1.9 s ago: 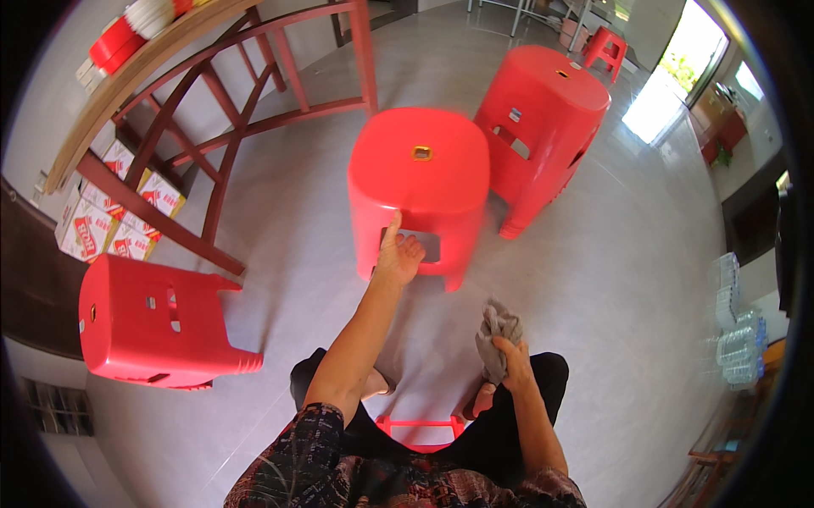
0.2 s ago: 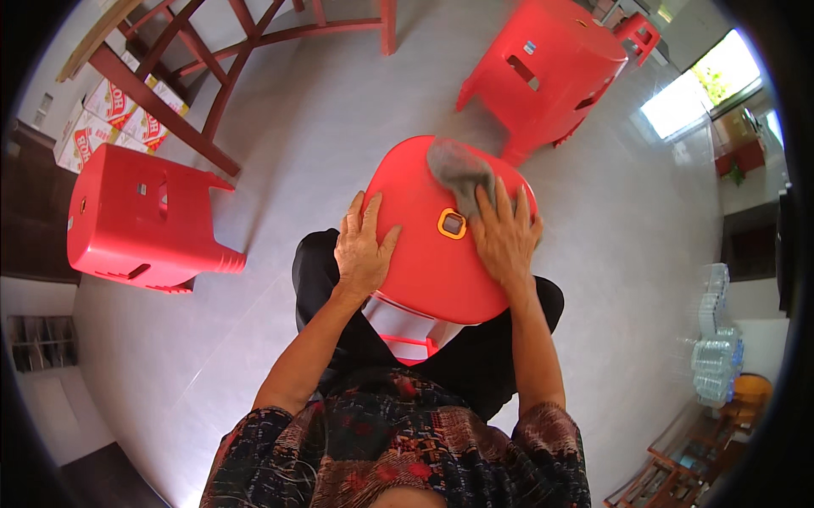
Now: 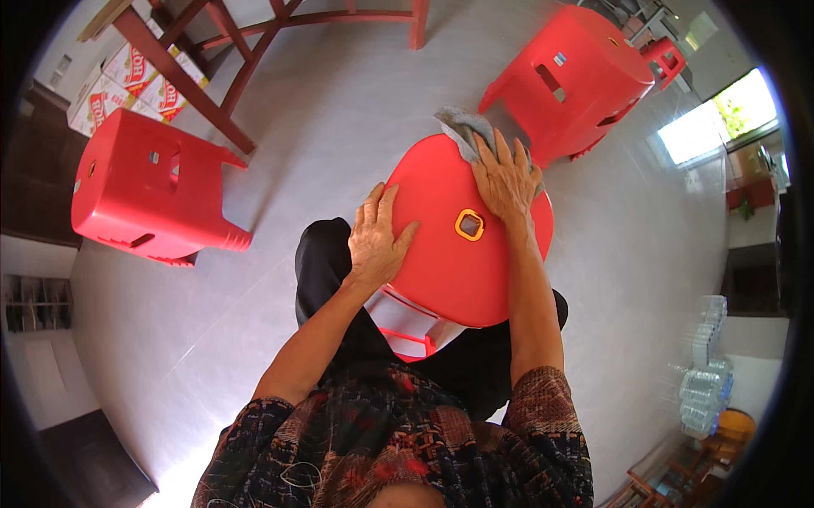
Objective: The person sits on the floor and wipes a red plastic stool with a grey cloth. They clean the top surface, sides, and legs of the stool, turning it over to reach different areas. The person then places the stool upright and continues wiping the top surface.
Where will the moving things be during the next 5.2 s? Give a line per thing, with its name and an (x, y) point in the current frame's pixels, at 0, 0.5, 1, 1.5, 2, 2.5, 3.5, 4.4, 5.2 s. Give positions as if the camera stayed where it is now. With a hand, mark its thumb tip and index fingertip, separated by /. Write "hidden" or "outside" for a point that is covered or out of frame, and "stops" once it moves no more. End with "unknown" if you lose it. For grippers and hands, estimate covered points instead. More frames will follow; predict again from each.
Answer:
grey cloth: (473, 137) (431, 262) (417, 137) (395, 207) (509, 198) (534, 234) (519, 191) (466, 237) (473, 213)
left hand: (416, 225)/(393, 187) (404, 210)/(379, 183) (410, 217)/(373, 188) (393, 217)/(361, 184) (467, 294)/(471, 239) (456, 296)/(468, 237) (454, 307)/(464, 241) (450, 256)/(440, 207) (430, 234)/(419, 200)
right hand: (478, 163)/(481, 137) (437, 310)/(432, 277) (425, 162)/(424, 141) (397, 246)/(395, 220) (507, 239)/(519, 213) (532, 252)/(513, 237) (524, 206)/(516, 198) (468, 263)/(467, 242) (471, 238)/(473, 224)

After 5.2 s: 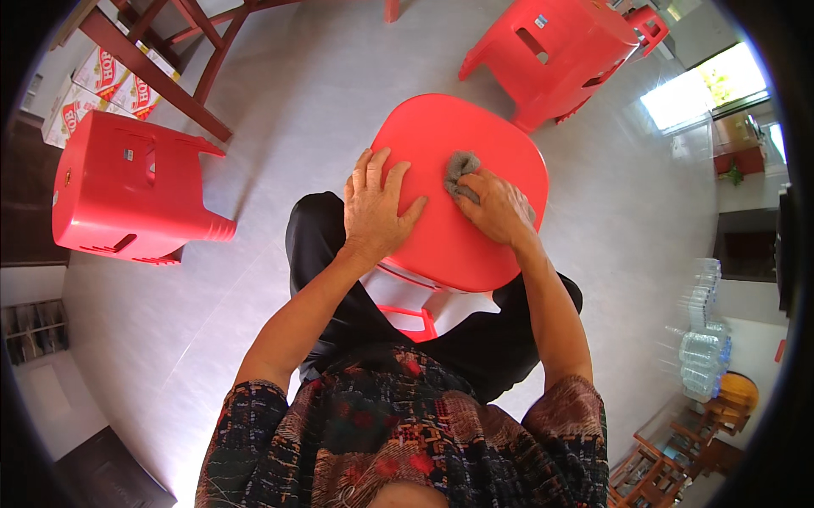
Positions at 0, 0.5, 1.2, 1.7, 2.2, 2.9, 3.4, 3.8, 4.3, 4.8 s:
grey cloth: (464, 178) (406, 217) (466, 114) (432, 269) (527, 187) (501, 141) (524, 225) (525, 185) (503, 234) (482, 220)
left hand: (421, 202)/(406, 168) (340, 164)/(354, 150) (377, 173)/(373, 165) (392, 161)/(370, 161) (397, 168)/(371, 159) (374, 163)/(367, 162) (369, 158)/(363, 157) (372, 162)/(362, 158) (383, 164)/(367, 159) (385, 164)/(368, 160)
right hand: (464, 204)/(465, 190) (397, 245)/(383, 229) (427, 108)/(429, 94) (416, 296)/(404, 282) (520, 177)/(528, 160) (495, 115)/(498, 121) (516, 223)/(538, 203) (518, 174)/(533, 153) (490, 244)/(493, 214) (467, 215)/(465, 197)

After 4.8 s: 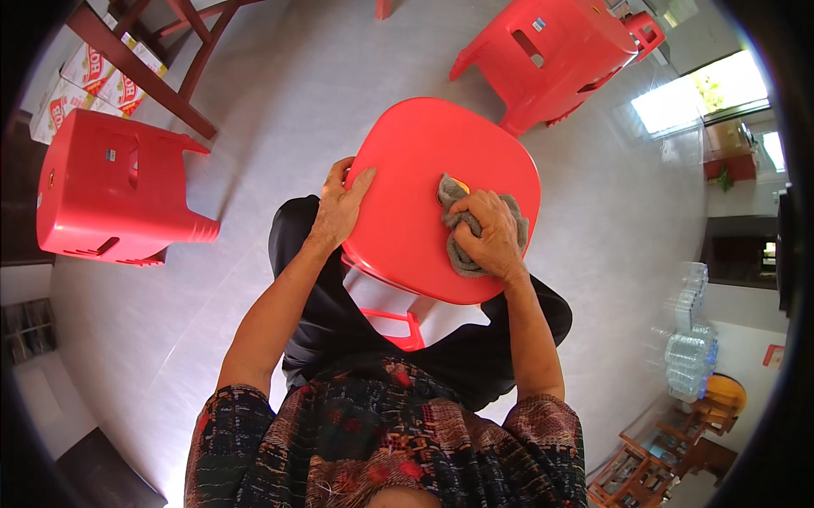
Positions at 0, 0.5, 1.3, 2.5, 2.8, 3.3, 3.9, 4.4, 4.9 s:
grey cloth: (473, 229) (480, 231) (481, 212) (484, 236) (479, 231) (498, 226) (472, 234) (466, 234) (471, 224)
right hand: (458, 223)/(456, 205) (465, 217)/(460, 203) (462, 202)/(460, 181) (455, 213)/(456, 198) (463, 206)/(459, 197) (474, 212)/(461, 194) (465, 202)/(460, 187) (459, 208)/(462, 178) (448, 215)/(459, 182)

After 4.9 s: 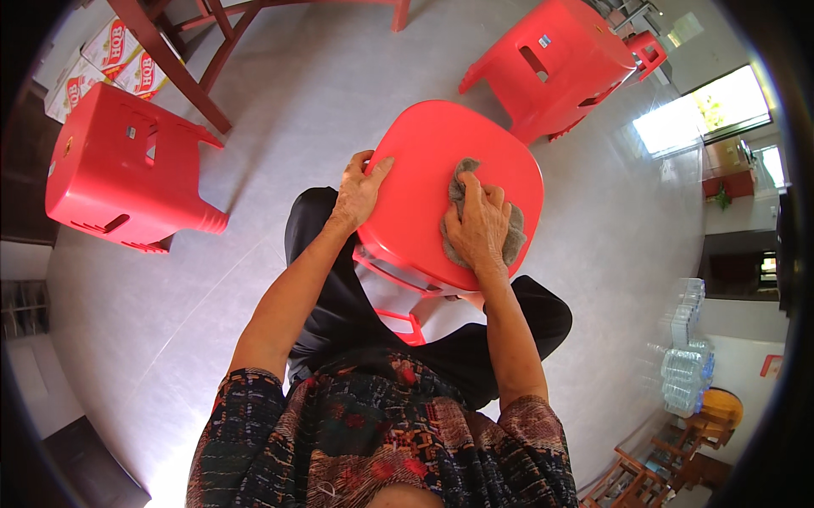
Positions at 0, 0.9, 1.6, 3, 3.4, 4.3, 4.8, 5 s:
red plastic stool: (445, 201) (453, 195) (452, 199) (452, 196) (454, 196) (467, 215) (467, 242) (466, 240)
grey cloth: (478, 216) (456, 232) (473, 132) (432, 230) (512, 215) (549, 248) (530, 300) (526, 298)
left hand: (393, 158)/(374, 155) (385, 154)/(375, 155) (390, 164)/(379, 162) (373, 155)/(380, 155) (377, 160)/(379, 156) (389, 145)/(397, 159) (424, 215)/(412, 172) (460, 272)/(473, 203)
right hand: (457, 207)/(469, 177) (415, 243)/(403, 222) (447, 104)/(453, 102) (384, 260)/(372, 247) (495, 205)/(501, 182) (558, 231)/(556, 212) (531, 298)/(533, 269) (529, 296)/(531, 271)

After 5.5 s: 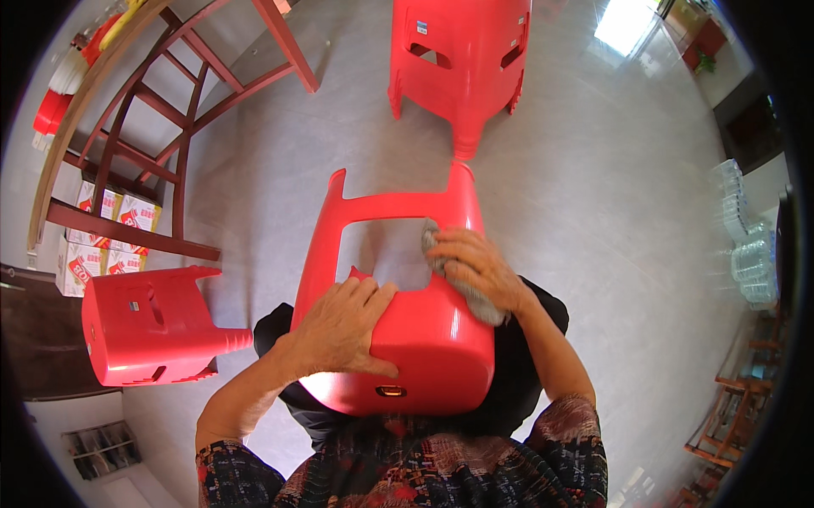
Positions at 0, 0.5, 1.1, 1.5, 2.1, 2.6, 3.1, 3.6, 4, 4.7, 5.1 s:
red plastic stool: (397, 302) (395, 292) (389, 301) (388, 306) (369, 297) (371, 298) (373, 307) (385, 300) (389, 295) (366, 316) (385, 298)
grey cloth: (463, 277) (458, 204) (473, 221) (455, 269) (391, 215) (425, 207) (454, 304) (462, 230) (487, 254) (430, 311) (329, 342)
left hand: (392, 369)/(389, 291) (387, 379)/(387, 296) (388, 373)/(385, 293) (395, 374)/(390, 295) (403, 363)/(399, 291) (408, 366)/(397, 292) (407, 366)/(400, 278) (394, 372)/(397, 290) (392, 369)/(395, 290) (332, 284)/(306, 242) (312, 276)/(343, 276)
right hand: (446, 272)/(432, 253) (438, 184)/(437, 177) (461, 205)/(461, 195) (452, 256)/(443, 232) (362, 211)/(362, 203) (393, 200)/(396, 196) (436, 308)/(419, 286) (457, 212)/(447, 196) (458, 246)/(456, 237) (447, 312)/(418, 288) (339, 346)/(307, 334)

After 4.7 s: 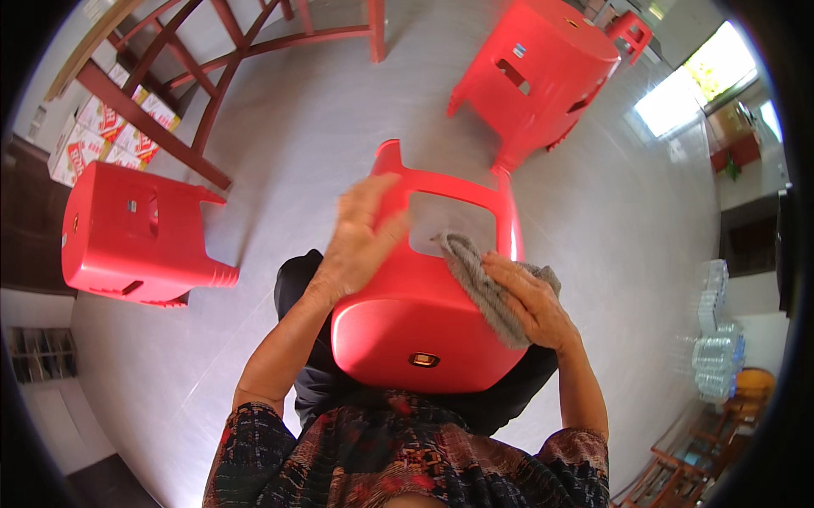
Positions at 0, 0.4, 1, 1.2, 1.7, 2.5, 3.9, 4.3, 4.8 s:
red plastic stool: (426, 279) (425, 272) (407, 260) (396, 248) (388, 249) (384, 252) (417, 268) (428, 275) (416, 262)
grey cloth: (490, 290) (390, 294) (388, 200) (400, 174) (407, 176) (371, 277) (395, 283) (502, 277) (474, 202)
left hand: (411, 238)/(385, 192) (361, 228)/(385, 239) (370, 244)/(397, 256) (370, 245)/(397, 256) (368, 242)/(395, 254) (322, 228)/(381, 239) (351, 229)/(389, 236) (358, 236)/(382, 243) (357, 242)/(381, 251)
right hand: (502, 295)/(487, 266) (396, 301)/(368, 281) (385, 187)/(379, 186) (397, 162)/(386, 165) (389, 175)/(394, 176) (363, 320)/(356, 296) (409, 311)/(404, 270) (511, 263)/(504, 240) (467, 189)/(472, 185)

